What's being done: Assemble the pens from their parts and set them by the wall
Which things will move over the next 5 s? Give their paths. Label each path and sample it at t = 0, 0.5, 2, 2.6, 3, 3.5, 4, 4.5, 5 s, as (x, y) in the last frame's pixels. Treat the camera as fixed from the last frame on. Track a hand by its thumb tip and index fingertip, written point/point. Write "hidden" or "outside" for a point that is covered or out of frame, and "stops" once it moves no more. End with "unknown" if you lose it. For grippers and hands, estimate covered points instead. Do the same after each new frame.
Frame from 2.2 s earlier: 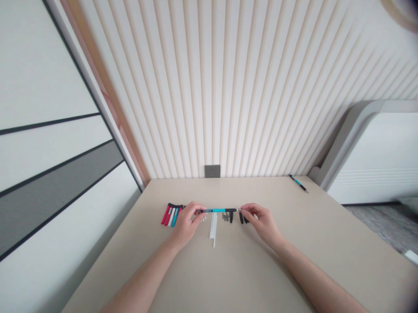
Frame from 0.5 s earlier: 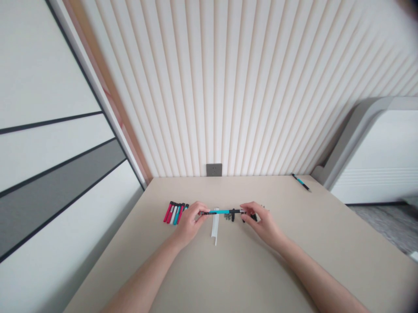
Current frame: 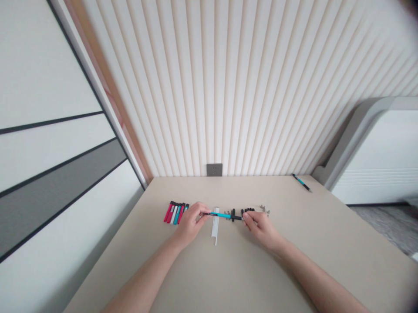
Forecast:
teal pen with black grip: (223, 216) (224, 215) (229, 233) (230, 236) (232, 229) (232, 231) (232, 231) (232, 234) (224, 221)
left hand: (209, 216)/(210, 215) (209, 215)/(209, 215) (229, 234)/(221, 203) (231, 237)/(223, 205) (231, 234)/(226, 206) (227, 232)/(232, 217) (229, 231)/(234, 226) (230, 231)/(235, 232) (224, 221)/(225, 221)
right hand: (244, 215)/(246, 229) (243, 217)/(240, 222) (229, 238)/(233, 204) (227, 245)/(231, 207) (229, 237)/(235, 203) (228, 237)/(233, 204) (229, 238)/(233, 204) (231, 239)/(231, 207) (229, 235)/(222, 218)

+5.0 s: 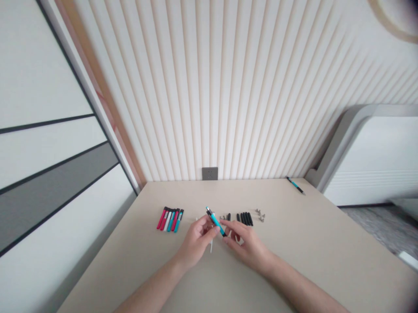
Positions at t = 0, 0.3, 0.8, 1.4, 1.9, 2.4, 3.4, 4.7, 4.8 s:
teal pen with black grip: (219, 227) (242, 201) (290, 186) stops
left hand: (220, 226)/(220, 226) (223, 232)/(225, 234) (223, 240)/(228, 245) (223, 241)/(228, 244) (221, 240)/(227, 243) (221, 241)/(226, 244) (220, 242)/(226, 246) (181, 213)/(182, 216) (183, 215)/(183, 216)
right hand: (225, 241)/(218, 223) (246, 209)/(239, 203) (295, 192)/(293, 193) (293, 187)/(292, 188) (301, 190)/(300, 188) (300, 189)/(299, 188) (299, 189)/(299, 188) (247, 209)/(243, 209) (247, 209)/(243, 209)

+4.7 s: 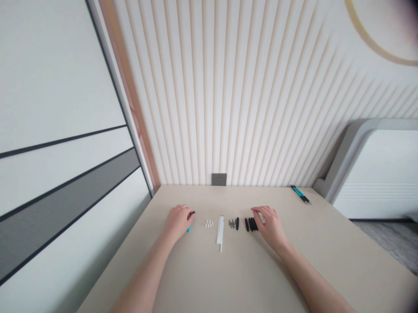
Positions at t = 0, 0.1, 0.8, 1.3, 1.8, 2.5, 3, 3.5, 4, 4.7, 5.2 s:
teal pen barrel with black clip: (191, 223) (191, 223) (191, 223) (191, 223) (198, 212) (214, 210) (219, 212) (218, 210) (221, 212) (222, 222) (214, 210)
left hand: (194, 213)/(194, 216) (195, 215)/(195, 216) (196, 215)/(196, 216) (196, 218)/(198, 216) (198, 213)/(201, 208) (209, 208)/(204, 204) (212, 211)/(205, 209) (211, 210)/(204, 208) (214, 213)/(208, 212) (221, 227)/(221, 227) (210, 214)/(211, 214)
right hand: (256, 213)/(252, 212) (255, 213)/(251, 212) (247, 219)/(242, 219) (220, 223)/(215, 221) (216, 225)/(212, 224) (232, 220)/(225, 219) (230, 220)/(225, 217) (232, 218)/(227, 214) (233, 218)/(227, 215) (231, 222)/(226, 217) (224, 236)/(223, 239)

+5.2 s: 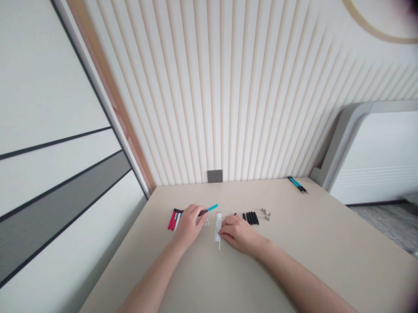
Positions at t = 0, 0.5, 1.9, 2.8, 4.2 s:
teal pen barrel with black clip: (208, 210) (211, 214) (214, 215) (220, 224) (216, 220)
thin white pen refill: hidden (218, 233) (228, 210) (237, 222) (233, 219)
left hand: (206, 214)/(207, 214) (209, 217)/(209, 217) (210, 218)/(212, 217) (218, 226)/(219, 225) (214, 223)/(214, 223)
right hand: (222, 235)/(220, 238) (218, 243)/(218, 245) (239, 213)/(231, 213) (236, 223)/(231, 214) (240, 221)/(239, 224)

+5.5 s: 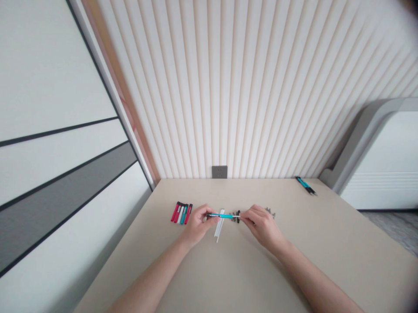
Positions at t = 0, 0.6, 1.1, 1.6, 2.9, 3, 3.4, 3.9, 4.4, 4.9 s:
teal pen barrel with black clip: (220, 216) (220, 216) (225, 220) (218, 207) (221, 218) (221, 218) (223, 218) (222, 220) (221, 212) (222, 216)
thin white pen refill: (238, 217) (237, 218) (246, 210) (249, 205) (244, 217) (244, 217) (244, 218) (239, 222) (240, 214) (239, 217)
left hand: (220, 218)/(216, 219) (219, 219)/(217, 219) (225, 226)/(226, 224) (217, 214)/(219, 217) (222, 220)/(225, 219) (222, 219)/(225, 218) (222, 220)/(223, 219) (222, 223)/(221, 221) (219, 217)/(220, 213) (220, 219)/(222, 216)
right hand: (243, 218)/(240, 222) (242, 219)/(240, 224) (251, 208)/(249, 210) (259, 202)/(255, 205) (255, 219)/(250, 218) (255, 219)/(250, 218) (244, 220)/(240, 222) (239, 219)/(243, 233) (240, 217)/(238, 217) (242, 213)/(244, 228)

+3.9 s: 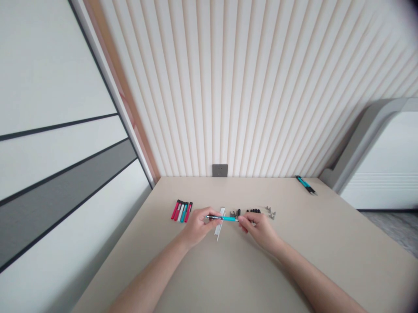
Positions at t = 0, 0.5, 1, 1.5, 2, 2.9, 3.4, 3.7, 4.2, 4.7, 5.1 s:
teal pen barrel with black clip: (222, 218) (221, 210) (222, 214) (222, 216) (221, 211) (222, 213) (217, 206) stops
thin white pen refill: (240, 220) (240, 213) (240, 215) (242, 217) (238, 211) (240, 215) (235, 207) stops
black pen grip section: hidden hidden hidden hidden hidden hidden (253, 215) (253, 215) (253, 214) (253, 211) (254, 202)
left hand: (222, 221)/(222, 219) (219, 214)/(220, 211) (221, 217)/(222, 214) (222, 219)/(222, 217) (219, 214)/(219, 212) (220, 216)/(220, 213) (216, 210)/(216, 207) stops
right hand: (239, 217)/(243, 231) (240, 216)/(238, 215) (243, 211)/(244, 226) (240, 216)/(240, 220) (243, 211)/(238, 212) (245, 210)/(244, 223) (268, 200)/(265, 200) (261, 207)/(257, 206) (250, 217)/(246, 209) (246, 214)/(246, 211) (259, 201)/(260, 200)

